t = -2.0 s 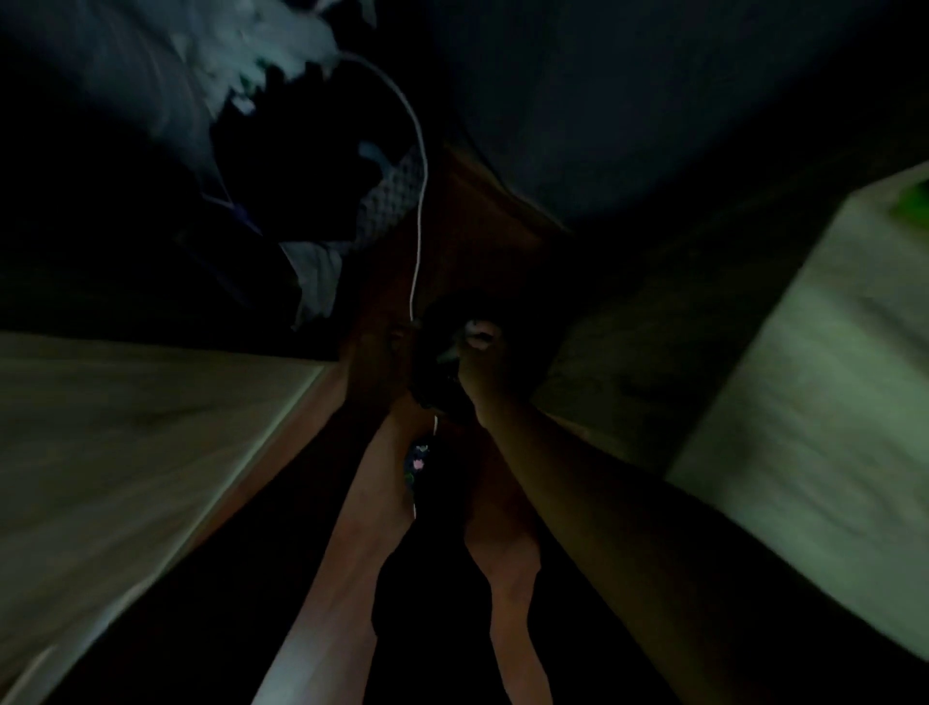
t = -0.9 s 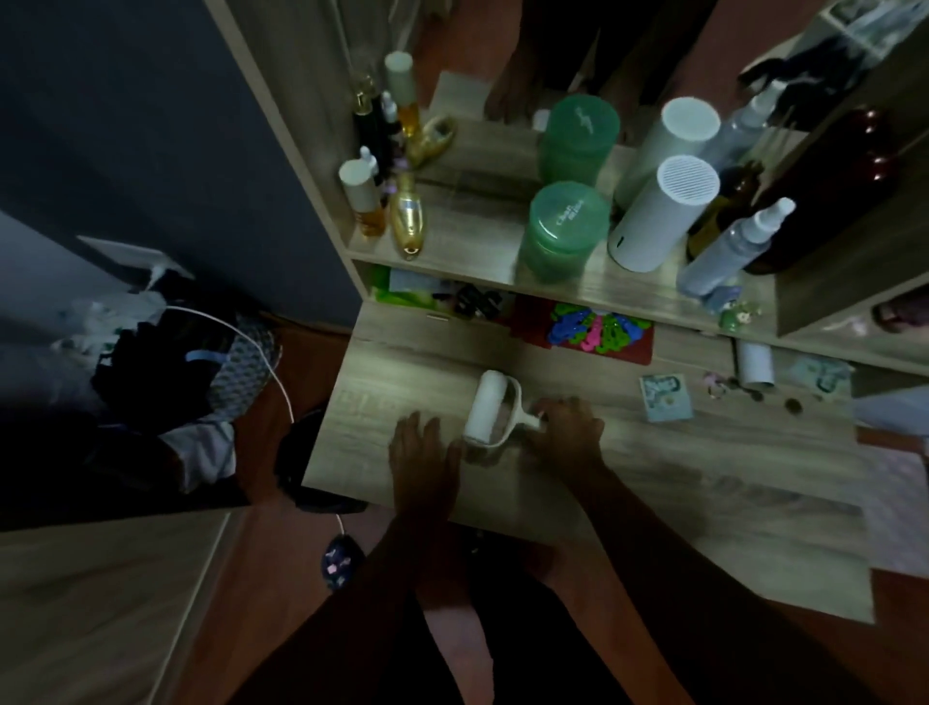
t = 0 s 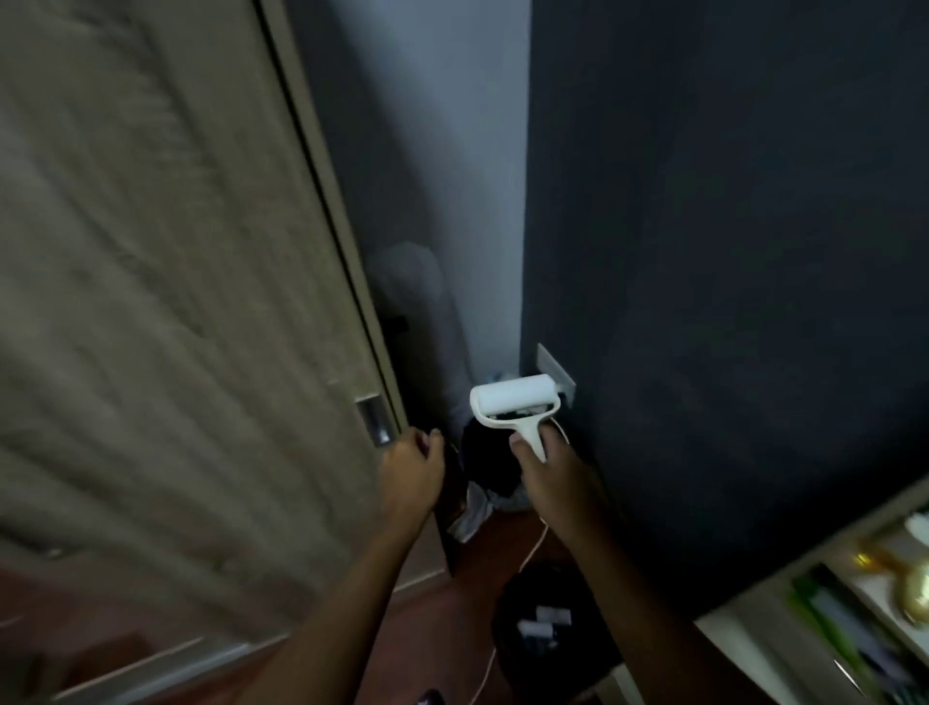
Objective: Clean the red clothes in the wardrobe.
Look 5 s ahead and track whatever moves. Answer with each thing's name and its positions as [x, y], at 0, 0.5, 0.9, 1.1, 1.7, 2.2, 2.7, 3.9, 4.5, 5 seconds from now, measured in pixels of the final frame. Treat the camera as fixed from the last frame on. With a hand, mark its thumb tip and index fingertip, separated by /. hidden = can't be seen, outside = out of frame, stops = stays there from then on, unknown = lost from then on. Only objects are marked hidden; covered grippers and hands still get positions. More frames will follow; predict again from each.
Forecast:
white lint roller: [515, 404] [422, 372] [378, 365] [337, 362] [188, 399] [129, 369] [100, 368] [30, 410] [3, 352] outside
wooden sliding wardrobe door: [174, 320] [164, 286] [129, 285] [63, 299] outside outside outside outside stops
plain dark red shirt: hidden hidden hidden hidden [93, 378] [93, 378] [93, 378] [34, 369] outside outside
left hand: [433, 432]/[431, 455] [373, 409]/[367, 428] [359, 414]/[350, 429] [320, 425]/[310, 441] [154, 486]/[148, 494] [63, 525]/[68, 529] [22, 545]/[24, 547] outside outside outside
right hand: [516, 437]/[517, 442] [422, 406]/[421, 413] [380, 395]/[385, 408] [331, 396]/[347, 413] [197, 424]/[215, 445] [148, 394]/[146, 417] [124, 394]/[127, 400] [79, 420]/[68, 431] [49, 375]/[42, 379] outside

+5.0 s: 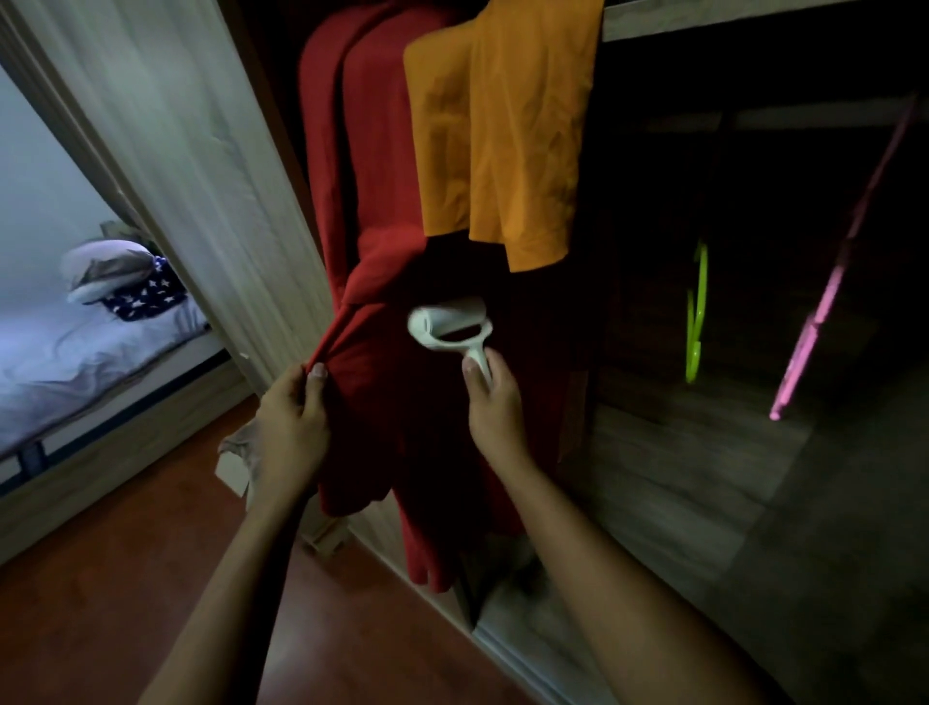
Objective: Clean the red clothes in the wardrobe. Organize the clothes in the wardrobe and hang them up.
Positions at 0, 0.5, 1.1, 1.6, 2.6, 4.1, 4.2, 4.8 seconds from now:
white lint roller: [451, 326] [424, 508] [446, 410] [444, 375] [439, 286] [521, 480] [554, 504] hidden
plain dark red shirt: [428, 407] [426, 407] [427, 399] [431, 397] [424, 397] [515, 385] stops
left hand: [318, 364]/[334, 382] [288, 344]/[304, 363] [283, 340]/[302, 352] [284, 343]/[302, 353] [318, 356]/[330, 378] [455, 439]/[459, 444] [480, 455]/[479, 449] outside
right hand: [469, 359]/[460, 363] [442, 524]/[436, 515] [465, 436]/[457, 433] [541, 308]/[544, 310] [462, 326]/[451, 331] [537, 517]/[542, 507] [568, 550]/[571, 538] unknown

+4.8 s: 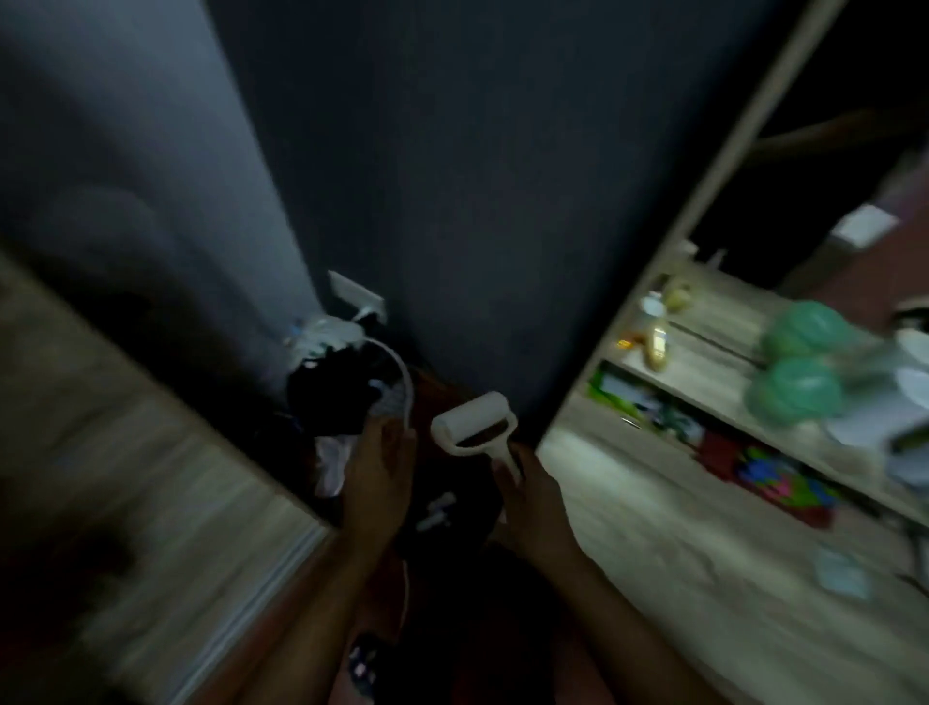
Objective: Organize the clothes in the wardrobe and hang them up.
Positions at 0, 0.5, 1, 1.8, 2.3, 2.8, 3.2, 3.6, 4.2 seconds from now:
white lint roller: [475, 426] [720, 533] [710, 535] hidden hidden hidden hidden hidden hidden
left hand: [413, 431]/[408, 428] [650, 541]/[608, 515] [639, 551]/[616, 511] outside unknown
right hand: [499, 461]/[499, 442] [722, 574]/[725, 567] [700, 561]/[706, 575] [1, 210]/outside unknown

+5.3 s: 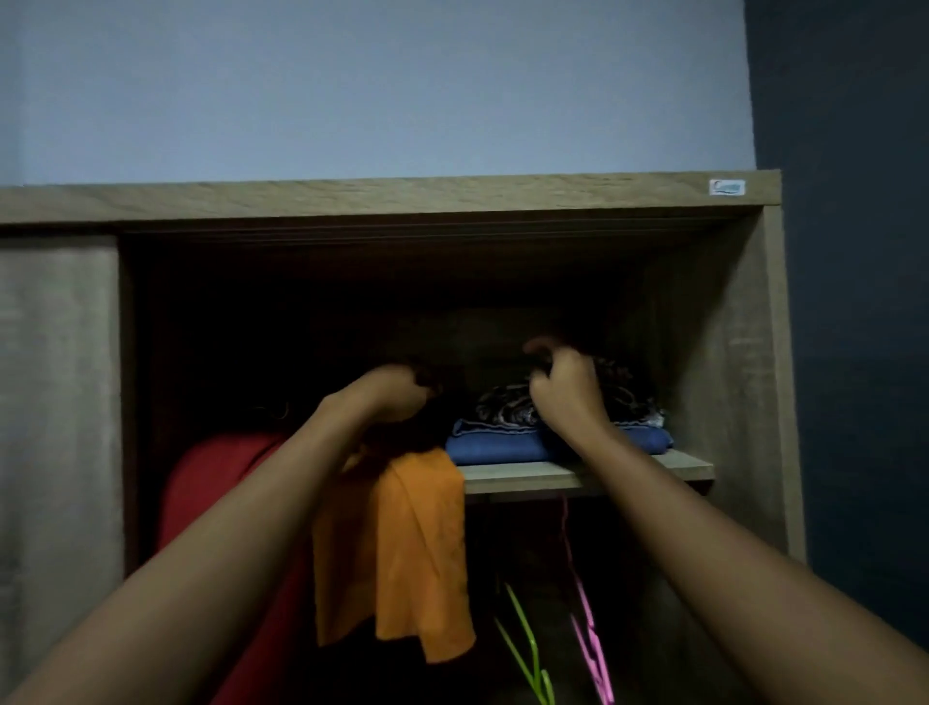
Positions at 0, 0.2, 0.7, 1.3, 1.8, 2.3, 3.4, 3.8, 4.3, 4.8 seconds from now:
orange T-shirt: [395, 545] [395, 545] [389, 564] [391, 577] [409, 589] [458, 651] outside outside outside outside
left hand: [432, 384]/[426, 383] [354, 396]/[349, 389] [323, 439]/[319, 438] [287, 452]/[307, 401] [390, 474]/[380, 400] [364, 454]/[384, 465] [363, 658]/[333, 675] [363, 488]/[385, 490] [362, 499]/[358, 532] [403, 658]/[422, 690]
right hand: [538, 371]/[523, 351] [415, 391]/[427, 401] [390, 433]/[400, 442] [389, 429]/[402, 430] [488, 384]/[452, 375] [570, 444]/[538, 454] [487, 504]/[462, 532] [408, 616]/[422, 589] [487, 571]/[468, 606] [475, 657]/[464, 678]

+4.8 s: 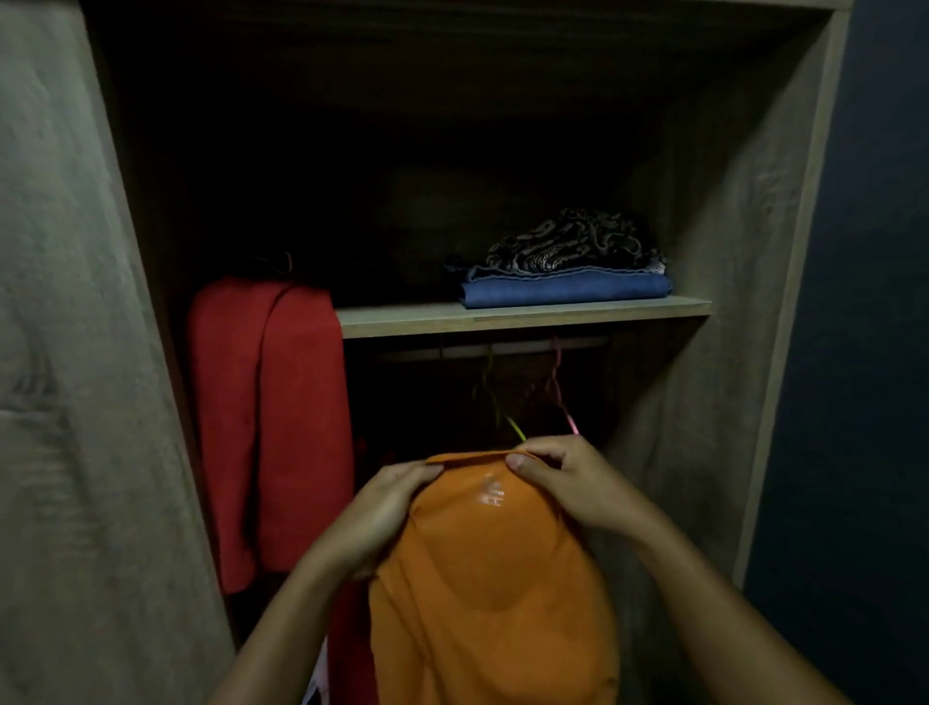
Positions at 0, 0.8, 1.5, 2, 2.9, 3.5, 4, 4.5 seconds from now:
orange T-shirt: [493, 581] [401, 568] [470, 612] [567, 686] outside outside outside outside
green plastic hanger: [505, 414] [519, 458] [558, 538] [841, 441] [766, 464] [755, 493] [789, 487] [674, 463]
left hand: [445, 460]/[464, 481] [429, 444]/[427, 463] [470, 433]/[473, 463] [592, 450]/[561, 493] [441, 460]/[448, 454] [618, 444]/[600, 438] [716, 515]/[643, 524] [604, 460]/[561, 496]
right hand: [507, 456]/[497, 473] [500, 409]/[504, 419] [543, 510]/[567, 516] [817, 468]/[840, 547] [772, 508]/[823, 500] [737, 533]/[781, 506] [775, 530]/[795, 502] [789, 489]/[791, 516]

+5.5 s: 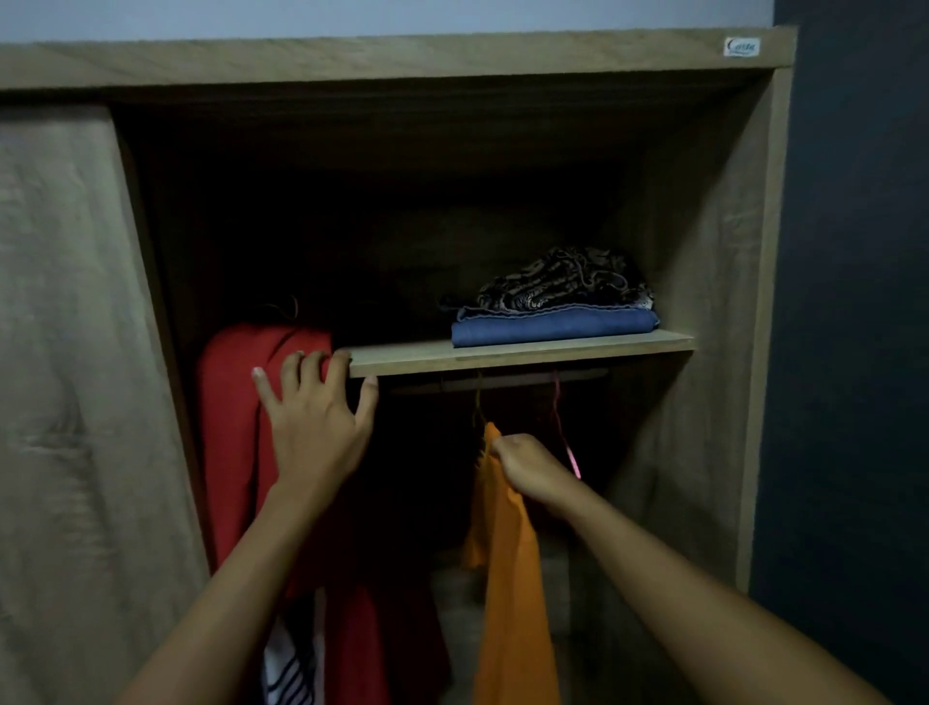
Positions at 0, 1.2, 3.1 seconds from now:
orange T-shirt: [511, 581] [426, 559] hidden
red polo shirt with white trim: [261, 443] [280, 467] [504, 475]
left hand: [369, 381]/[343, 361] [283, 342]/[274, 360] [393, 438]/[393, 385]
right hand: [492, 436]/[498, 466] [356, 344]/[358, 364] [522, 302]/[497, 283]

